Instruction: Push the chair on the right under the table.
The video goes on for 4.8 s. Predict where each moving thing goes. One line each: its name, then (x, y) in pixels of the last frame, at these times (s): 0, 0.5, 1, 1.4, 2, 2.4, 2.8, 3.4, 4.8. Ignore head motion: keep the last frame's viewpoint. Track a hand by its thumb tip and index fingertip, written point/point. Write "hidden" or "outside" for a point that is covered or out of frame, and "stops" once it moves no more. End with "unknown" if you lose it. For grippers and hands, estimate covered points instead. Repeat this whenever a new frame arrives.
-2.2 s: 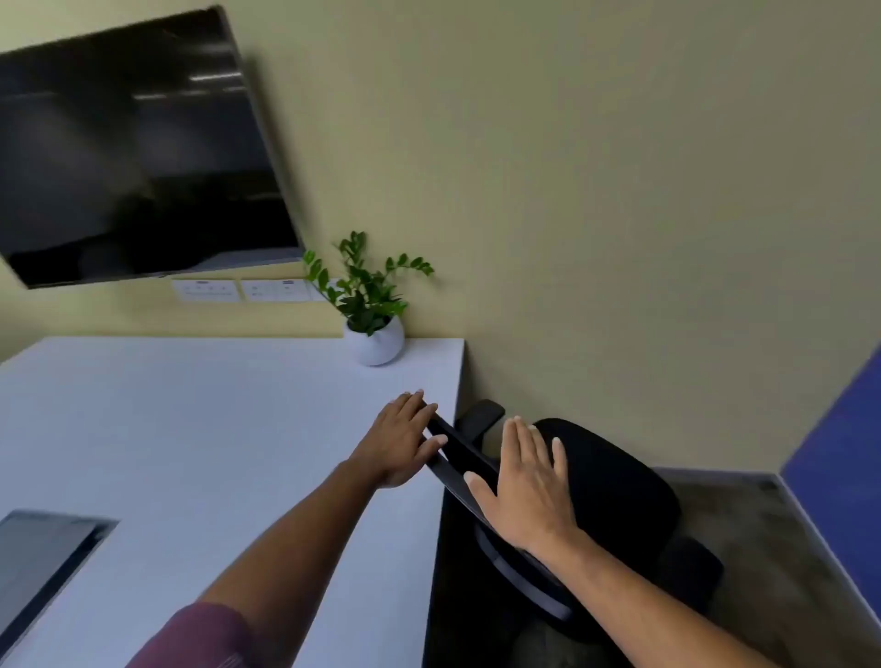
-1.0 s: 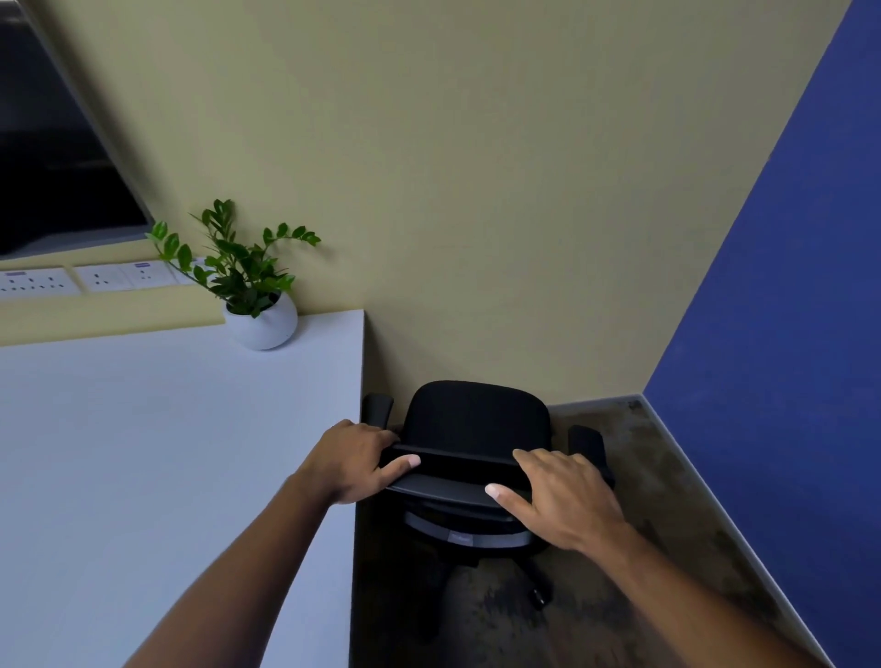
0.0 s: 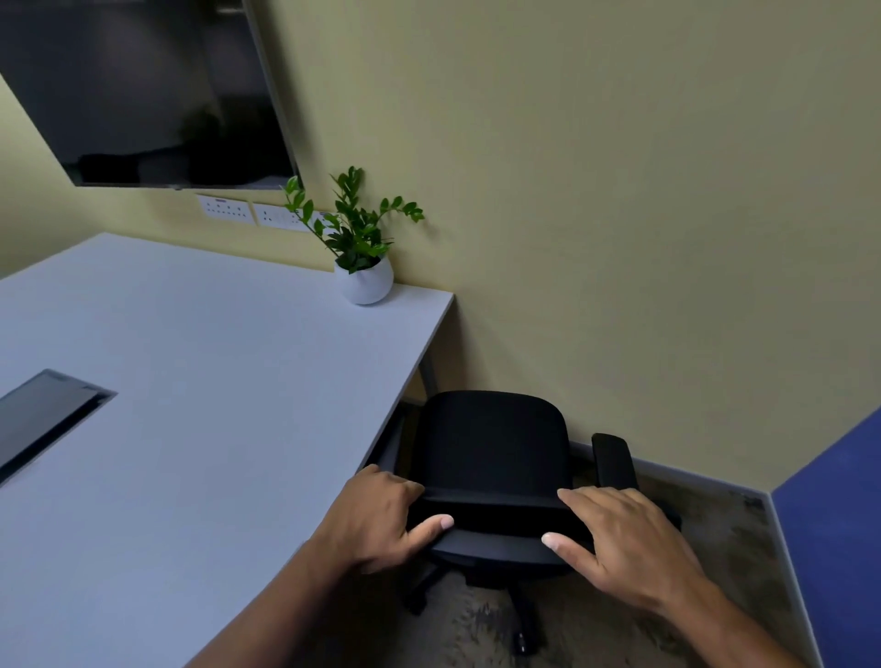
black office chair: (491, 496) (457, 517) (439, 532) (450, 500) (451, 430) (448, 397) (440, 373) (432, 365) (400, 500)
left hand: (450, 511)/(402, 517) (425, 541)/(373, 559) (419, 553)/(367, 588) (457, 527)/(411, 562) (471, 442)/(431, 476) (467, 401)/(437, 441) (448, 381)/(423, 422) (435, 371)/(410, 411) (168, 646)/outside
right hand: (548, 530)/(566, 496) (527, 523)/(535, 486) (508, 489)/(522, 469) (518, 440)/(519, 430) (484, 368)/(481, 365) (469, 338)/(464, 339) (449, 321)/(447, 326) (436, 313)/(437, 320) (216, 498)/(199, 433)

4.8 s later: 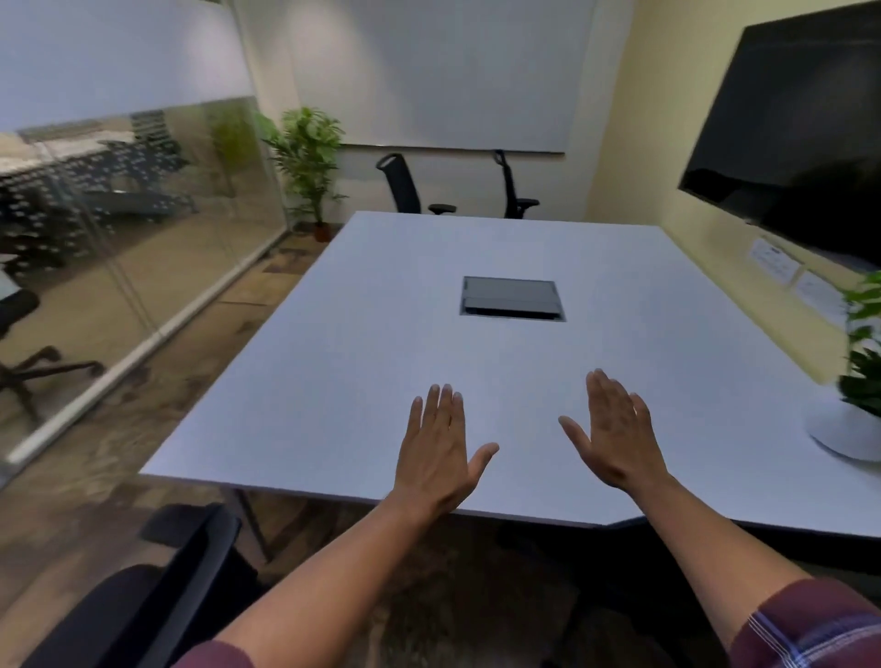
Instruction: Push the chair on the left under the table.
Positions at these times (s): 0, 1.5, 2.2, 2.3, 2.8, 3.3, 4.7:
black office chair: (158, 599) outside outside outside outside outside (368, 602)
left hand: (492, 441)/(452, 390) outside outside outside outside outside (288, 588)/(279, 575)
right hand: (569, 415)/(596, 378) (120, 659)/(104, 594) (162, 662)/(196, 617) (172, 667)/(209, 622) (255, 652)/(283, 613) (330, 618)/(351, 595) (396, 599)/(428, 584)

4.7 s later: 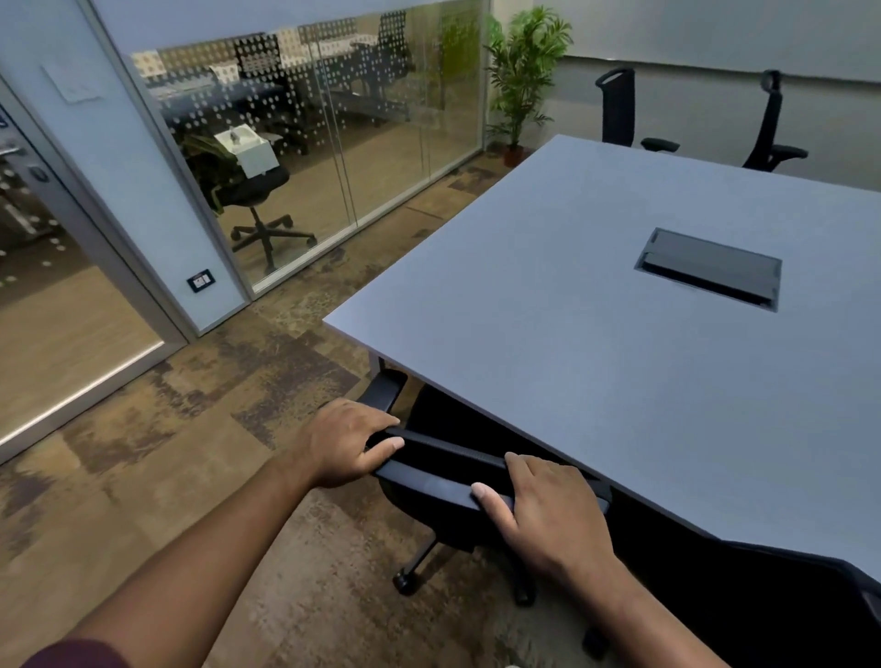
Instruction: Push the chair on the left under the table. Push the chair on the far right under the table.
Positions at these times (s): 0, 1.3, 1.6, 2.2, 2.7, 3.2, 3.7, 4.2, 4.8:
black office chair: (454, 475) (476, 431) (469, 432) (498, 468) (498, 468) (498, 468) hidden hidden hidden
left hand: (398, 433)/(394, 424) (434, 355)/(443, 348) (435, 355)/(440, 346) (440, 330)/(426, 298) (370, 263)/(343, 235) (268, 231)/(250, 208) (238, 217)/(219, 194) (270, 179)/(258, 161) (327, 140)/(323, 126)
right hand: (479, 479)/(509, 486) (498, 406)/(531, 417) (495, 404)/(530, 410) (493, 337)/(531, 318) (415, 265)/(447, 239) (313, 229)/(344, 209) (274, 212)/(302, 191) (301, 185)/(325, 170) (350, 145)/(372, 132)

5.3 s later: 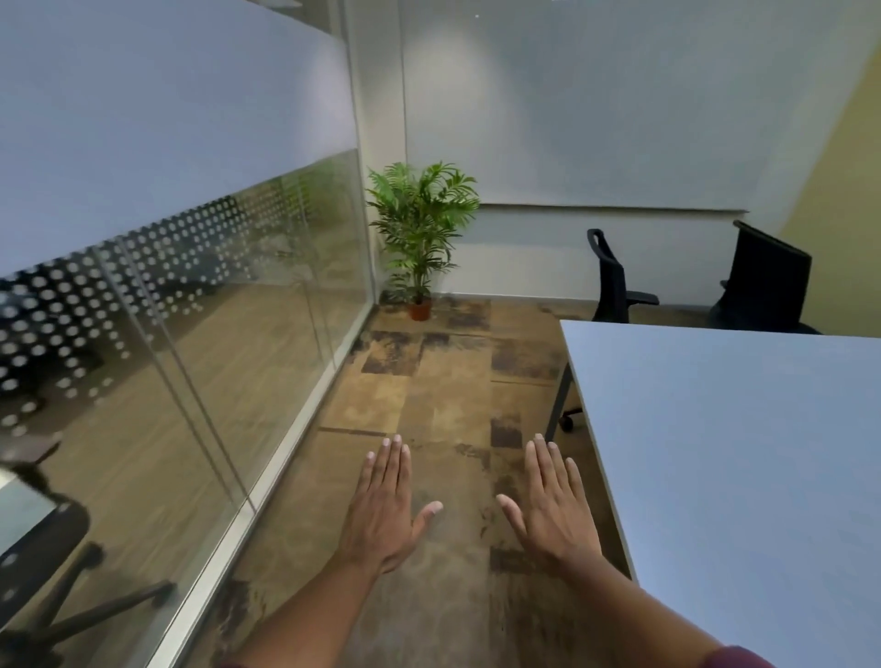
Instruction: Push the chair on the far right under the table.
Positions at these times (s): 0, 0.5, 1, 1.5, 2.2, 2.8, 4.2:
black office chair: (613, 285) (613, 285) (613, 285) (613, 285) (613, 285) (613, 285) (609, 266)
left hand: (439, 501)/(402, 450) (471, 394)/(445, 360) (506, 324)/(487, 299) (507, 285)/(494, 268) (535, 238)/(531, 222) (580, 223)/(585, 211) (599, 228)/(609, 242)
right hand: (502, 492)/(534, 446) (510, 385)/(537, 358) (534, 314)/(554, 297) (533, 277)/(552, 267) (566, 232)/(588, 225) (595, 233)/(623, 237) (590, 230)/(606, 250)

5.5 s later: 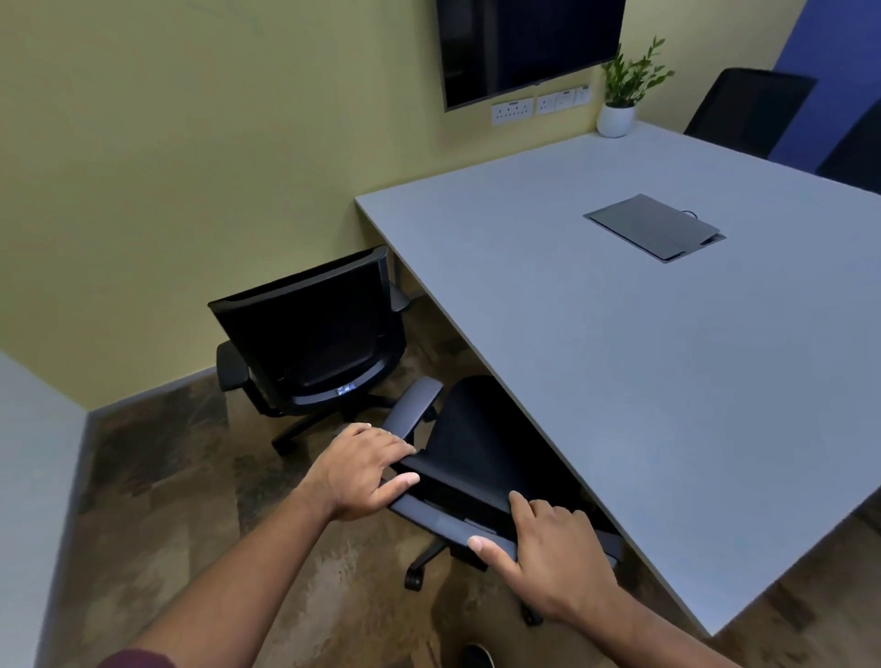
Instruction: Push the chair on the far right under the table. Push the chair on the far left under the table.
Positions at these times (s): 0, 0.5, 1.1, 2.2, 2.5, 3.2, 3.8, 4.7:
black office chair: (475, 475) (470, 455) (483, 429) (497, 422) (472, 359) stops
left hand: (416, 471)/(410, 451) (420, 415)/(423, 400) (447, 365)/(455, 360) (479, 352)/(488, 341) (478, 346)/(486, 316) (389, 249)/(375, 229) (282, 269)/(250, 263) (293, 278)/(276, 299)
right hand: (476, 534)/(512, 505) (453, 477)/(500, 448) (461, 417)/(517, 407) (495, 392)/(545, 404) (498, 375)/(553, 377) (412, 241)/(445, 234) (310, 251)/(324, 227) (331, 259)/(352, 271)

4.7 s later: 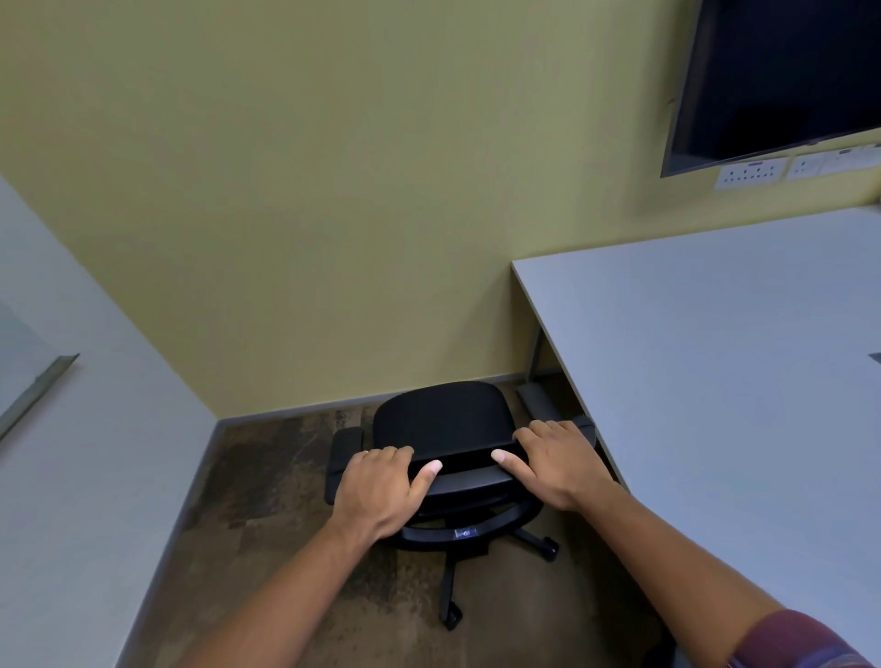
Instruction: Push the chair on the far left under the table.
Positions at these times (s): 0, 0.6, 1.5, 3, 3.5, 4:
black office chair: (452, 475) (475, 485) (474, 457) (515, 346) (525, 326) (529, 318)
left hand: (436, 459)/(405, 459) (451, 475)/(430, 461) (435, 421)/(438, 407) (498, 294)/(504, 306) (518, 276)/(524, 288) (524, 272)/(527, 283)
right hand: (498, 447)/(518, 441) (517, 476)/(540, 467) (475, 455)/(517, 453) (494, 335)/(540, 335) (502, 313)/(549, 317) (503, 302)/(549, 310)

